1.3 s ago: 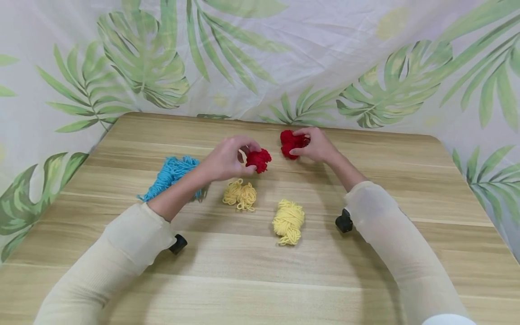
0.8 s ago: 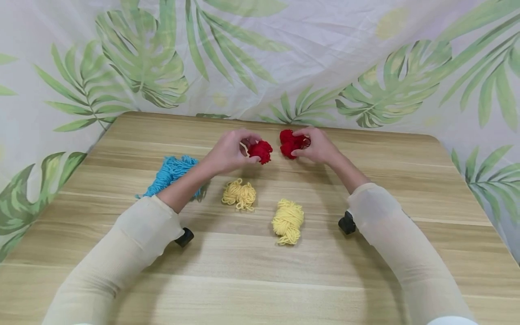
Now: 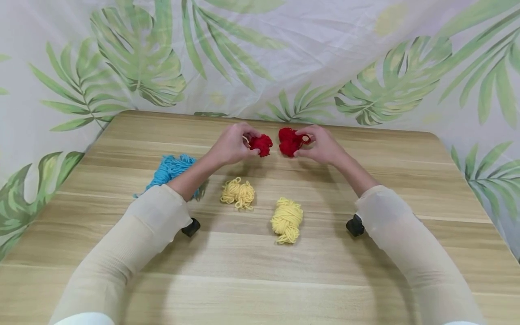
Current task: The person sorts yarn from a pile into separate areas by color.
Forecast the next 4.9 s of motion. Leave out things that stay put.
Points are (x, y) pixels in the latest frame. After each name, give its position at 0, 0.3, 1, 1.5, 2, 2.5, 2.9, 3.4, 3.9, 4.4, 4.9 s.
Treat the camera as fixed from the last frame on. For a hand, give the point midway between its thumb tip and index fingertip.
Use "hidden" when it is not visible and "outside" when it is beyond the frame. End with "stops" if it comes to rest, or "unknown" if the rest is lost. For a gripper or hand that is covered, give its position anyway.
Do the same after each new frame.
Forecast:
small red yarn ball: (261, 145) (260, 144) (265, 139) (269, 139) (271, 141) stops
left hand: (250, 145) (249, 144) (255, 140) (259, 138) (261, 141) (261, 144) (260, 144) (259, 144) (258, 144) (256, 148) (253, 154)
right hand: (285, 144) (287, 145) (292, 149) (297, 153) (299, 157) (297, 160) (297, 162) (295, 164) (294, 166) (292, 172) (289, 180)

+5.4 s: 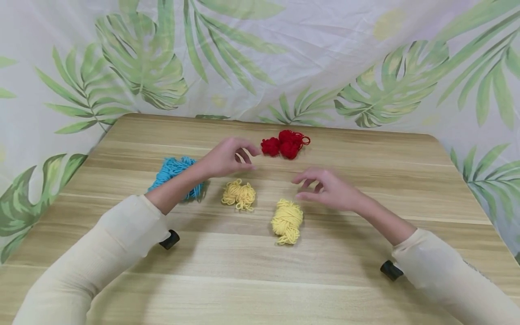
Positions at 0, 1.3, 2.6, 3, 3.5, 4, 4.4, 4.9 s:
large yellow yarn bundle: (288, 221) (288, 222) (316, 204) (326, 196) (338, 190) (346, 185) (352, 184) (359, 178)
left hand: (248, 163) (239, 174) (235, 178) (235, 179) (235, 181) (236, 184) (237, 187) (237, 190)
right hand: (285, 191) (279, 213) (309, 197) (319, 190) (331, 184) (338, 180) (344, 178) (351, 172)

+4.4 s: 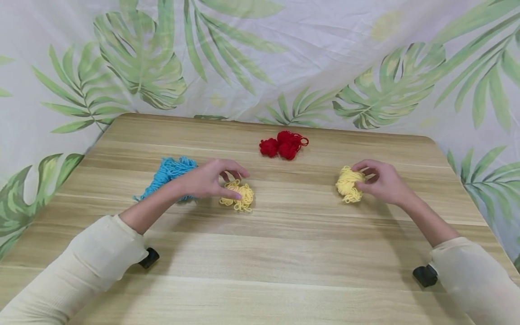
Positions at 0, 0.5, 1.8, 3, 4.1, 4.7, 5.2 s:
large yellow yarn bundle: (350, 184) (357, 178) (384, 177) (394, 181) stops
small loose yellow yarn bundle: (237, 196) (237, 196) (238, 194) (246, 193) (266, 187) (283, 188) (294, 185)
left hand: (236, 187) (236, 190) (233, 194) (240, 190) (258, 184) (274, 186) (285, 183)
right hand: (342, 179) (350, 172) (376, 170) (386, 171) (378, 177) stops

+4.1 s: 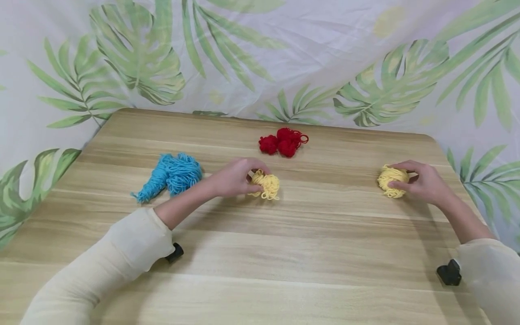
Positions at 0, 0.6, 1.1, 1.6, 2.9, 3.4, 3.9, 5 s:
small loose yellow yarn bundle: (265, 185) (282, 186) (294, 183) (308, 181) (335, 186) (345, 185) (351, 187) (363, 184)
left hand: (257, 181) (274, 184) (285, 181) (299, 178) (324, 183) (334, 182) (340, 184) (353, 179)

